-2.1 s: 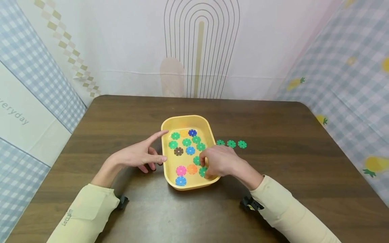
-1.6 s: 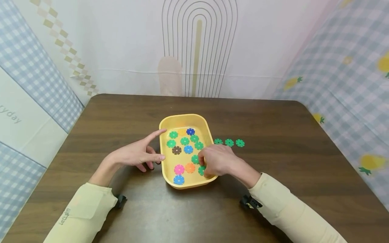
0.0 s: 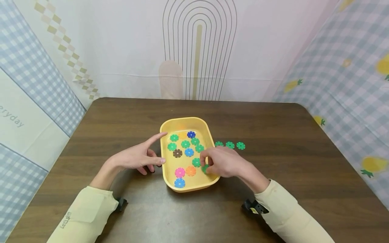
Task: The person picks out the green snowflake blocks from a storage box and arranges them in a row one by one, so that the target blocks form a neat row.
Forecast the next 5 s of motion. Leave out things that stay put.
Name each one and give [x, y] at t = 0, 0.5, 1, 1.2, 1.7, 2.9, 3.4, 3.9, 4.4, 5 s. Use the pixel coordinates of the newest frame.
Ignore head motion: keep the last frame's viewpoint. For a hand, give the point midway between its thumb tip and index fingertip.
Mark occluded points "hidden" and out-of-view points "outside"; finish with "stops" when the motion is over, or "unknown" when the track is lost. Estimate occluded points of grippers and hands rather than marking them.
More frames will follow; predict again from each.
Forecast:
green snowflake block: [205, 169] [208, 161] [214, 151] [216, 149] [226, 144] [250, 141] [250, 143] stops
right hand: [206, 169] [208, 161] [214, 152] [217, 150] [228, 144] [252, 141] [254, 143] [254, 144] [254, 145] [254, 141]

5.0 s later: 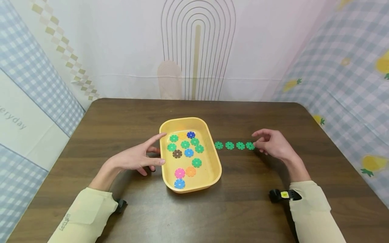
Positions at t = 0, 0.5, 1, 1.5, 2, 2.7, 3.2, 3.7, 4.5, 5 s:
green snowflake block: [197, 163] [197, 163] [197, 163] [197, 163] [196, 162] [199, 159] [200, 157] [202, 154] [207, 142] [213, 138]
right hand: [254, 141] [221, 143] [204, 155] [200, 161] [197, 162] [200, 160] [199, 158] [201, 156] [207, 143] [213, 139]

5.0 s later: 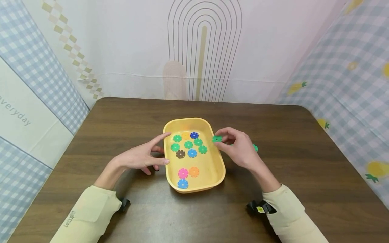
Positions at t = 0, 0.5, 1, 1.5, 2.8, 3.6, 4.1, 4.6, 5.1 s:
green snowflake block: [217, 139] [234, 136] [244, 135] [255, 135] [264, 145] [263, 147] stops
right hand: [217, 140] [234, 137] [245, 135] [256, 135] [265, 145] stops

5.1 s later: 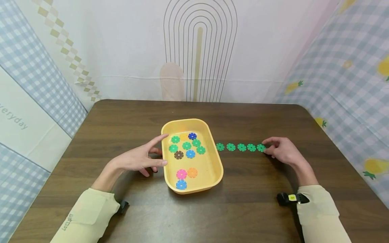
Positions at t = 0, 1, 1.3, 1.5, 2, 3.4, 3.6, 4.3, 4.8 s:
green snowflake block: [201, 151] [201, 151] [201, 151] [201, 151] [201, 151] [201, 151] [201, 151] [202, 151] [204, 143]
right hand: [264, 147] [229, 137] [215, 141] [210, 143] [205, 145] [201, 149] [202, 150] [206, 149] [209, 143]

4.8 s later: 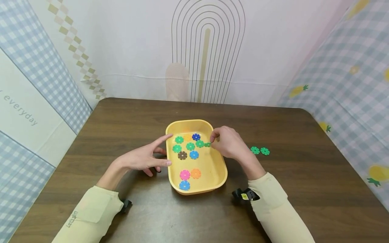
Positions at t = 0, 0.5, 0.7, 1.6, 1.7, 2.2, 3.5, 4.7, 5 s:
green snowflake block: [208, 144] [214, 138] [216, 138] [227, 138] [228, 138] [236, 139] [263, 143] [274, 151] [275, 151]
right hand: [214, 144] [220, 139] [221, 138] [230, 138] [231, 139] [239, 139] [265, 142] [277, 150] [277, 151]

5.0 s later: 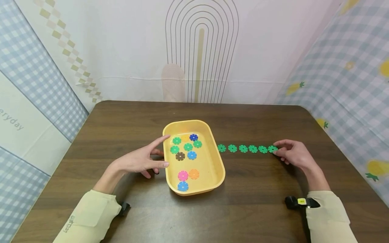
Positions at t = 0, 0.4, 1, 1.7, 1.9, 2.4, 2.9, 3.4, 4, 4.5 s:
right hand: [275, 149] [275, 149] [264, 132] [223, 130] [216, 133] [206, 138] [202, 140] [200, 142] [199, 143] [201, 145]

